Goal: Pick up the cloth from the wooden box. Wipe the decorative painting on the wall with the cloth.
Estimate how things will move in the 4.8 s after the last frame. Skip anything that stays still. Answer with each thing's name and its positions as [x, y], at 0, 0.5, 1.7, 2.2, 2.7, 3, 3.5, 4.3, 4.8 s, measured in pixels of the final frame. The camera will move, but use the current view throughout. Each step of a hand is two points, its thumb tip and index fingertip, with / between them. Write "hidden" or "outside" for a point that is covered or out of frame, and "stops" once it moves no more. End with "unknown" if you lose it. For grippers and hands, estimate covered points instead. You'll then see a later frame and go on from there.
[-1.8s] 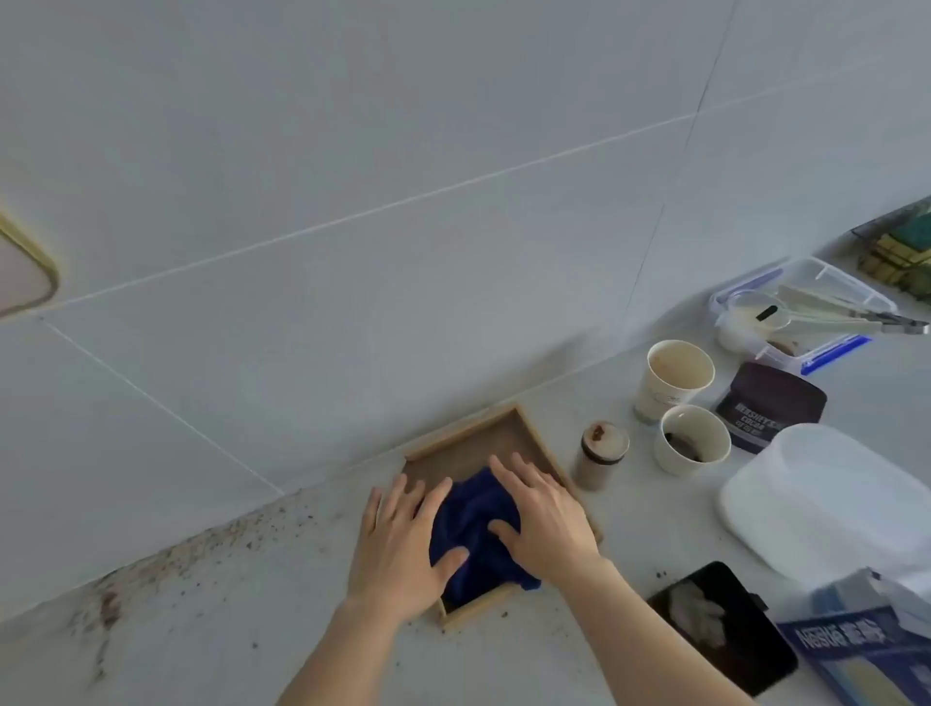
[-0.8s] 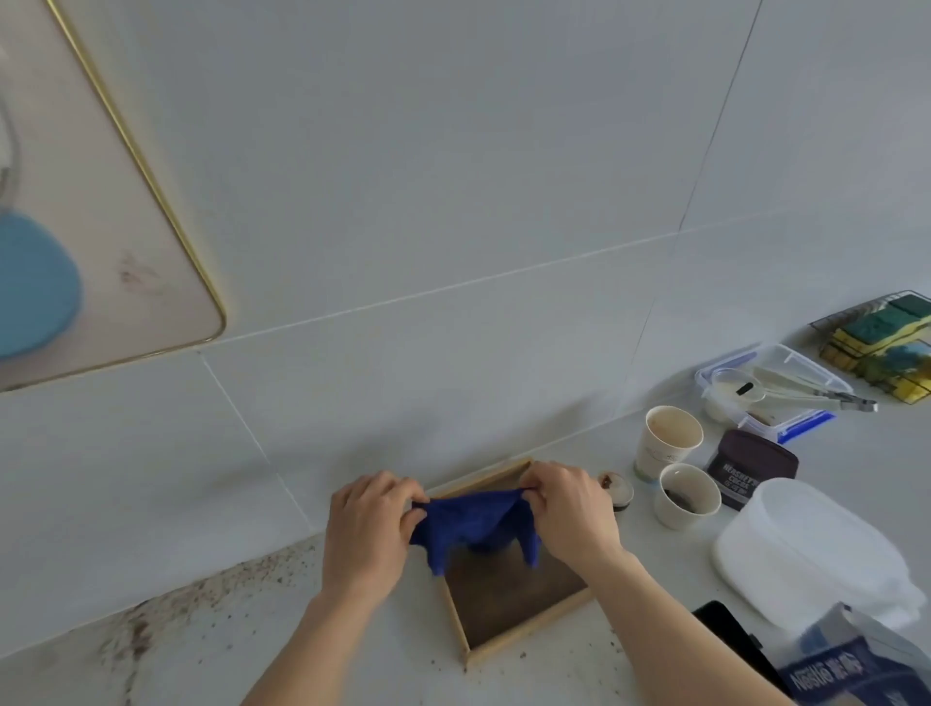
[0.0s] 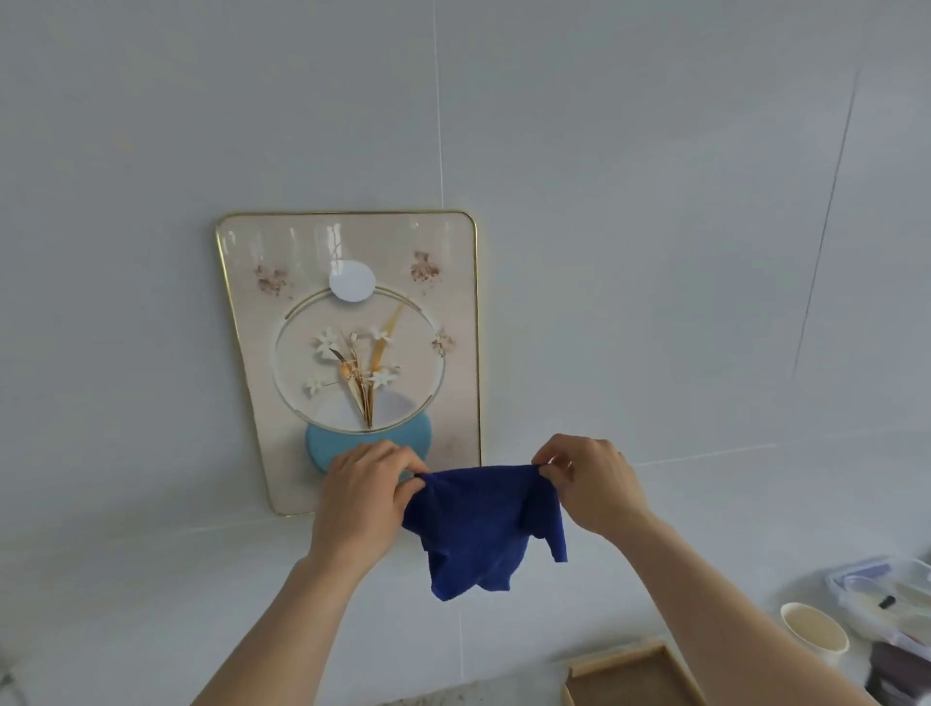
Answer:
blue cloth: [483, 524] [425, 532] [492, 456] [458, 420] [462, 472] [463, 485] [477, 378] [437, 325] [451, 345]
left hand: [419, 475]/[422, 475] [426, 465]/[429, 458] [425, 460]/[415, 428] [420, 428]/[406, 381] stops
right hand: [559, 468]/[536, 471] [456, 436]/[448, 432] [484, 466]/[497, 423] [439, 445]/[438, 414] [459, 486]/[433, 478] [478, 502]/[432, 492] [489, 383]/[476, 352] [422, 341]/[419, 315] [448, 361]/[431, 341]

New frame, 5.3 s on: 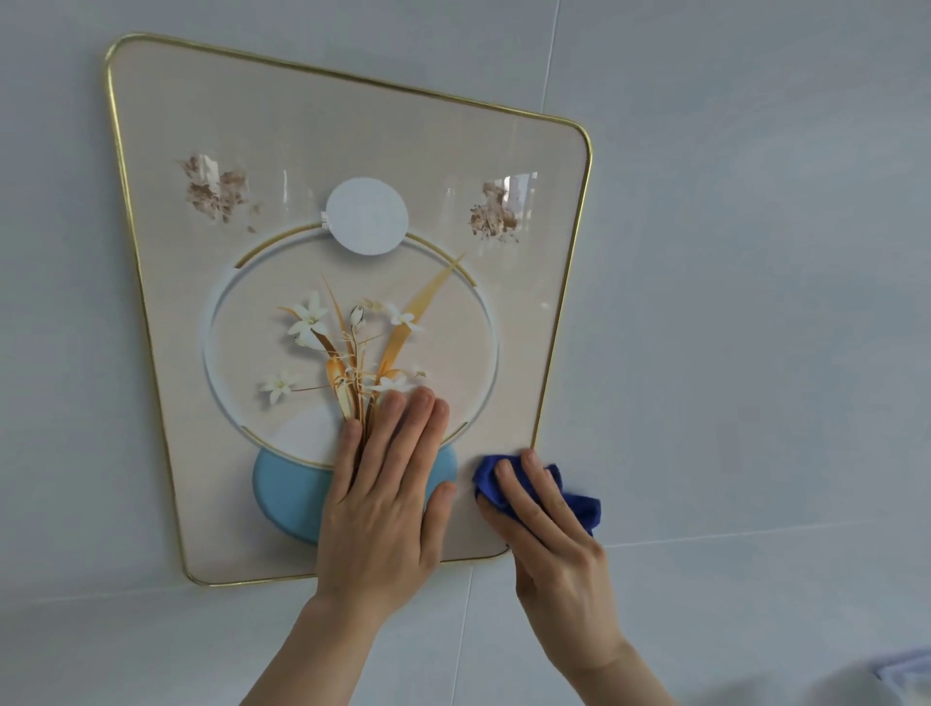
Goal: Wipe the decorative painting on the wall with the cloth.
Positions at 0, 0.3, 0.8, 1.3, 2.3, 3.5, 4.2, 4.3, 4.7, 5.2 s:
blue cloth: [531, 495] [553, 434] [527, 193] [510, 205] [514, 234] [600, 472] [283, 158] [281, 156] [262, 154] [261, 177]
left hand: [443, 470]/[430, 399] [449, 468]/[433, 395] [405, 298]/[388, 210] [401, 298]/[375, 201] [406, 298]/[378, 210] [371, 263]/[354, 152] [163, 249]/[101, 153] [158, 246]/[107, 157] [153, 254]/[109, 165] [151, 252]/[112, 167]
right hand: [535, 520]/[483, 490] [553, 443]/[541, 394] [512, 201]/[525, 137] [480, 190]/[483, 141] [498, 253]/[473, 212] [565, 381]/[542, 370] [260, 177]/[246, 122] [259, 180]/[244, 109] [228, 168]/[213, 92] [204, 179]/[186, 139]

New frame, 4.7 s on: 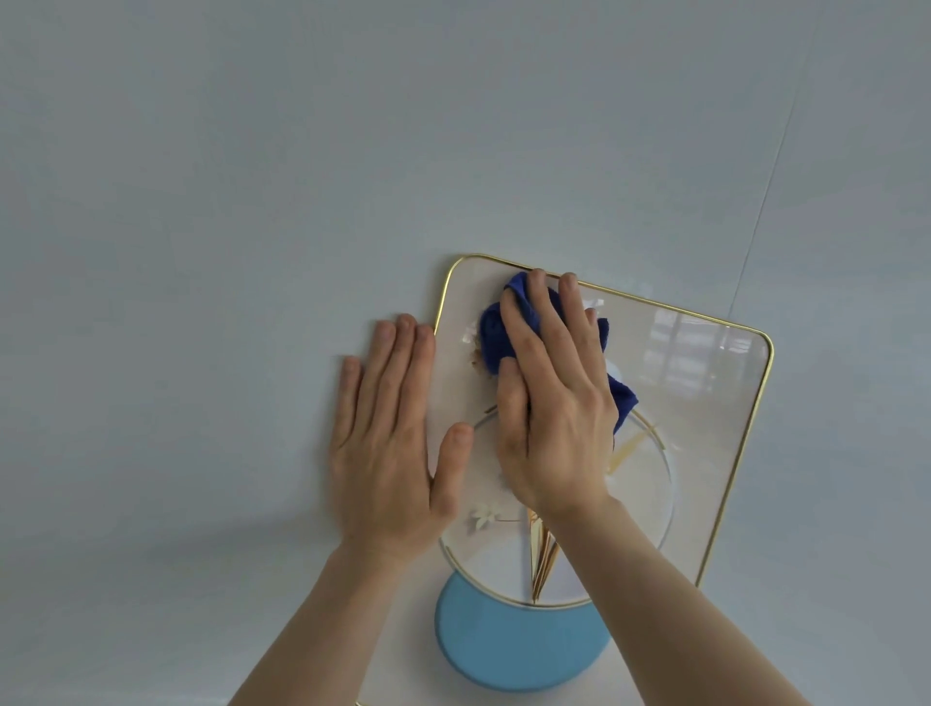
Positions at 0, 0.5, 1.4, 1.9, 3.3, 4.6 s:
blue cloth: [545, 342] [533, 354] [534, 379] [523, 448] [507, 440] outside
left hand: [452, 406]/[415, 329] [453, 405]/[416, 330] [460, 409]/[422, 333] [454, 406]/[424, 331] [408, 426]/[404, 358] [412, 430]/[405, 358]
right hand: [521, 350]/[514, 294] [490, 351]/[478, 318] [487, 381]/[475, 352] [477, 460]/[458, 434] [469, 456]/[458, 413] outside

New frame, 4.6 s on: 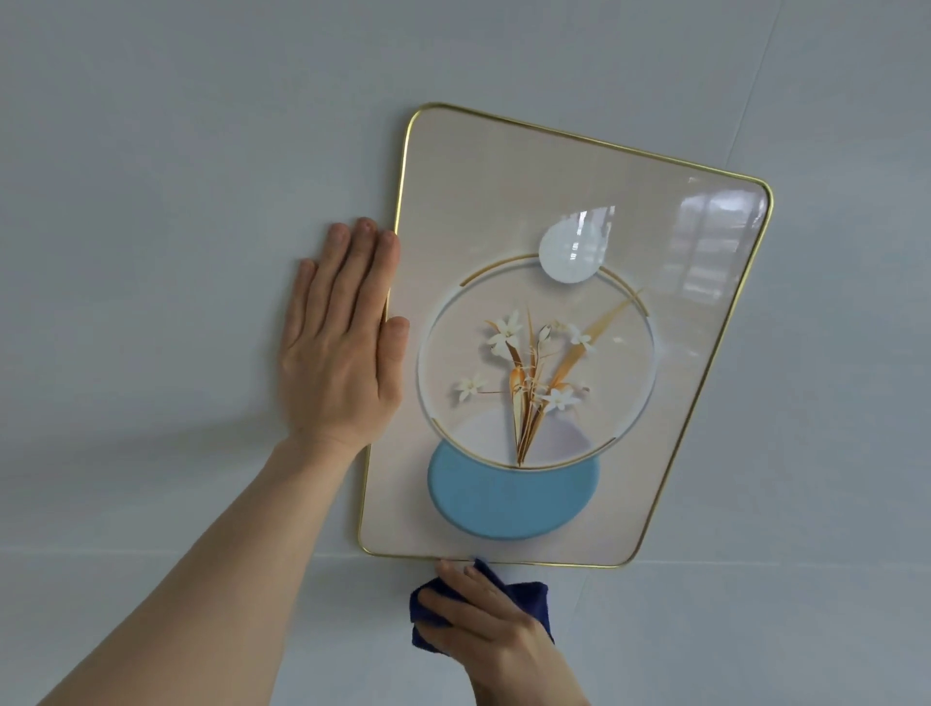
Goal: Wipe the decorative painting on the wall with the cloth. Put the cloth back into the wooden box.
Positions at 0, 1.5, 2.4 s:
blue cloth: [480, 611] outside outside
left hand: [389, 308]/[374, 235] outside outside
right hand: [452, 623]/[418, 638] outside outside

